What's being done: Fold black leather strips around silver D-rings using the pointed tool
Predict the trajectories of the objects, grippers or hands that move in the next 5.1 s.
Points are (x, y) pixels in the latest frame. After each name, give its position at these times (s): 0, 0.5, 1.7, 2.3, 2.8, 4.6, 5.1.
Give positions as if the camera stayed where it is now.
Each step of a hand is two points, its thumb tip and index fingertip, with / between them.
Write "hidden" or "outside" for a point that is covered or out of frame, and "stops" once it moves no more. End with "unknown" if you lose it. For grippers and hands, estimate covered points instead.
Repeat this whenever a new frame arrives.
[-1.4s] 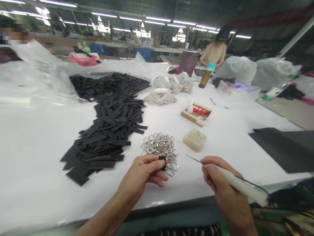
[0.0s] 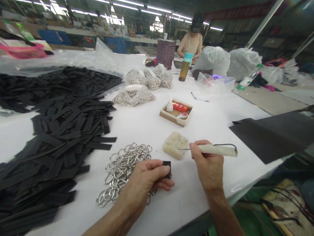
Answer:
pointed tool with white handle: (213, 149) (210, 150) (203, 151) (195, 148) (184, 141) hidden hidden
black leather strip folded on a D-ring: (167, 168) (165, 170) (165, 173) (165, 175) (164, 177) outside hidden
left hand: (174, 168)/(172, 171) (172, 169)/(170, 175) (170, 174)/(171, 182) (169, 175)/(169, 185) (169, 175)/(166, 186) outside outside
right hand: (191, 143)/(193, 148) (190, 143)/(192, 148) (183, 152)/(186, 158) (177, 152)/(181, 156) (169, 150)/(176, 155) unknown

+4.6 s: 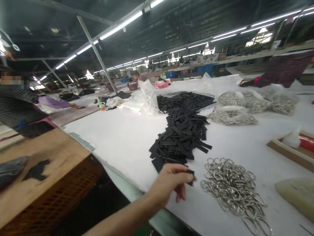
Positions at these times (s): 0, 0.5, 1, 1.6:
black leather strip folded on a D-ring: (190, 177) (131, 132) (131, 132) hidden
left hand: (193, 176)/(193, 178) (147, 145)/(147, 143) (171, 166)/(176, 165) (203, 173)/(202, 173)

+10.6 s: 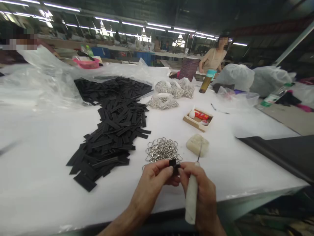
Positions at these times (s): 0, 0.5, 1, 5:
left hand: (175, 168)/(182, 166) (176, 171)/(181, 170) (176, 172)/(181, 169) (138, 40)/(129, 22)

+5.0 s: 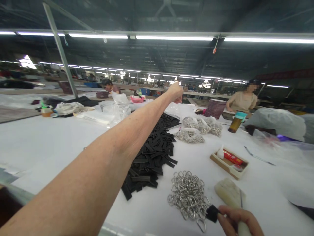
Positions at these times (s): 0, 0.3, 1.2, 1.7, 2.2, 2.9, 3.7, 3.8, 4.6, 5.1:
pointed tool with white handle: hidden outside (237, 225) (231, 216) (228, 215) (226, 213) outside outside (279, 211) (276, 209)
black leather strip: hidden (212, 211) (209, 197) (207, 193) (207, 194) (206, 193) (206, 197) (209, 197) (219, 194) (220, 196)
left hand: (183, 96)/(179, 87) (186, 111)/(185, 103) (213, 206)/(220, 206) (212, 199)/(213, 202) (214, 200)/(214, 204) (212, 200)/(209, 204) (211, 199)/(211, 204) (215, 199)/(214, 206) (226, 195)/(225, 202) (226, 197)/(226, 203)

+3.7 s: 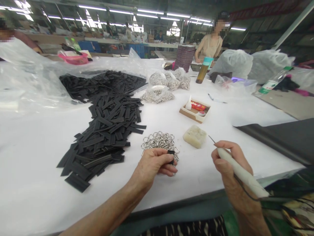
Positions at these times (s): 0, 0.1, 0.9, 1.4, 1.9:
pointed tool with white handle: (238, 169) (242, 169) (228, 143) (225, 142) (232, 148)
black leather strip: (171, 157) (173, 156) (183, 148) stops
left hand: (175, 157)/(175, 162) (178, 155)/(178, 161) (188, 147)/(188, 152) (189, 148)/(189, 153) (190, 149)/(192, 154)
right hand: (214, 157)/(215, 148) (217, 154)/(219, 147) (211, 133)/(211, 141) (210, 134)/(211, 141) (214, 139)/(214, 148)

